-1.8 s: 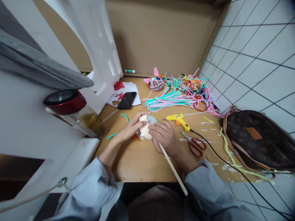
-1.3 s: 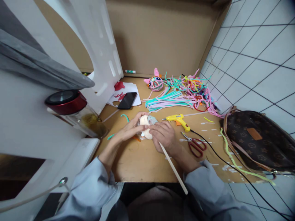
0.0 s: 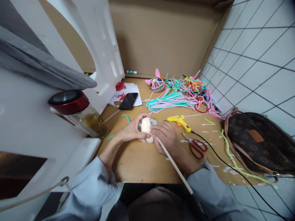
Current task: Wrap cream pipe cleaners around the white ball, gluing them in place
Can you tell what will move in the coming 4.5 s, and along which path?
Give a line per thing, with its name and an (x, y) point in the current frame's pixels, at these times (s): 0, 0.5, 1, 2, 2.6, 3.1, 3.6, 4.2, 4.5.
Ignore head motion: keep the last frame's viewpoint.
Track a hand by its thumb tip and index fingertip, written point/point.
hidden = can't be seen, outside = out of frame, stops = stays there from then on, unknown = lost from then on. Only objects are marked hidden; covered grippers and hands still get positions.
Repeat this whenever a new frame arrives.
cream pipe cleaner: (173, 163) (173, 162) (173, 161) (174, 157) (175, 153) (175, 152) (175, 150) (165, 145) (159, 136)
left hand: (150, 136)/(150, 118) (150, 136)/(150, 120) (151, 136)/(150, 119) (153, 133)/(150, 119) (154, 131)/(153, 117) (155, 137)/(154, 120) (156, 143)/(155, 119) (153, 135)/(152, 118) (151, 132)/(147, 114)
right hand: (155, 136)/(149, 135) (155, 135)/(149, 134) (156, 135)/(149, 134) (157, 132)/(151, 132) (158, 131)/(153, 130) (158, 130)/(153, 130) (157, 130)/(153, 128) (165, 124)/(159, 121) (175, 119)/(184, 119)

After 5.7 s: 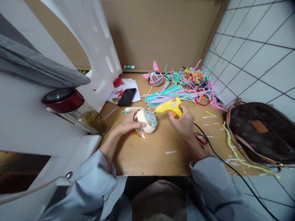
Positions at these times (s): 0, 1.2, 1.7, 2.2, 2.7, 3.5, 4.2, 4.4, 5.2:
white ball wrapped in cream pipe cleaners: (147, 121) (148, 126) stops
cream pipe cleaner: (135, 109) (132, 116) (132, 115) (132, 115) (132, 117) (133, 116) (137, 118) (140, 118) (175, 106)
yellow hot glue gun: (171, 106) (169, 107) (169, 107) (168, 107) (169, 107) (176, 109) (179, 115) stops
left hand: (146, 125)/(146, 112) (145, 131)/(149, 117) (146, 131)/(149, 117) (146, 131)/(150, 117) (146, 131)/(150, 116) (146, 132)/(151, 116) (147, 132)/(149, 118) (148, 131)/(149, 117) (148, 132)/(149, 115)
right hand: (170, 113)/(176, 107) (169, 113)/(174, 108) (169, 113)/(174, 109) (169, 114)/(173, 109) (169, 114)/(173, 110) (175, 114)/(180, 111) (155, 116)/(152, 106) (144, 115)/(142, 117) (157, 114)/(154, 116)

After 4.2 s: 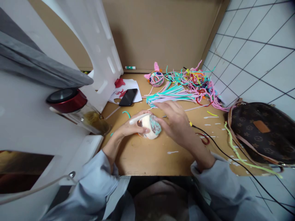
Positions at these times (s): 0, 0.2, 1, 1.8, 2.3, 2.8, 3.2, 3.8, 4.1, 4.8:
cream pipe cleaner: (139, 118) (142, 118) (177, 106) (175, 109) stops
left hand: (149, 132)/(151, 118) (150, 131)/(150, 117) (150, 132)/(151, 115) (150, 132)/(152, 116) (150, 132)/(152, 116) (150, 131)/(152, 115) (151, 131)/(151, 113) (151, 131)/(152, 117) (152, 129)/(153, 116) (154, 136)/(154, 116)
right hand: (157, 116)/(154, 107) (147, 115)/(144, 117) (159, 114)/(155, 116) (156, 117)/(153, 119) (156, 118)/(152, 121) (155, 119)/(152, 121) (156, 119)/(153, 121) (156, 118)/(152, 120) (155, 118)/(152, 119) (156, 116)/(153, 118)

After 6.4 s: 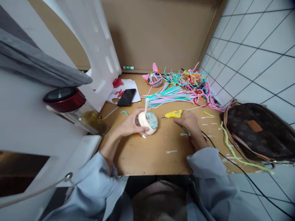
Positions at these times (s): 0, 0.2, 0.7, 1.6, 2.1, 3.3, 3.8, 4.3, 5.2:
cream pipe cleaner: (147, 106) (146, 104) (149, 103) (149, 103) (149, 104) (149, 104) (149, 104) (149, 104) (150, 112)
yellow hot glue gun: (175, 114) (178, 105) (168, 105) stops
right hand: (175, 118)/(180, 116) (176, 111)/(181, 109) (169, 112)/(172, 107) stops

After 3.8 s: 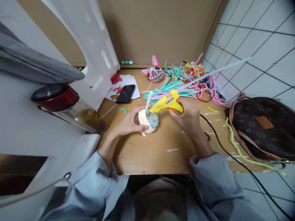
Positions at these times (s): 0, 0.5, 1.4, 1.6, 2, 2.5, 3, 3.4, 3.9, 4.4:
cream pipe cleaner: (149, 100) (148, 101) (150, 109) (150, 111) (147, 107) (146, 114) (146, 118) (145, 116) (142, 119) (143, 124)

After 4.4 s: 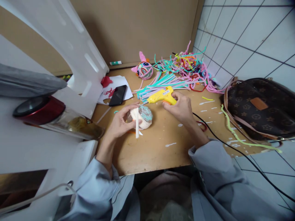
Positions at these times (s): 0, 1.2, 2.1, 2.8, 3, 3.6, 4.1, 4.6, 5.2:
cream pipe cleaner: (137, 123) (139, 126) (139, 132) (137, 131) (138, 132) (137, 129) (141, 129) (152, 128) (154, 125)
yellow hot glue gun: (164, 95) (166, 95) (174, 86) (171, 89) (171, 89) (169, 100) (168, 102) stops
left hand: (143, 122)/(139, 109) (141, 122)/(141, 108) (141, 124)/(142, 112) (144, 126)/(143, 111) (146, 128)/(144, 110) (145, 124)/(143, 108) stops
right hand: (164, 103)/(168, 100) (165, 102)/(170, 100) (170, 93)/(174, 96) (168, 97)/(175, 95) (168, 97)/(175, 95) (169, 105)/(174, 101) (167, 104)/(173, 101) (146, 121)/(140, 121) (149, 119)/(143, 121)

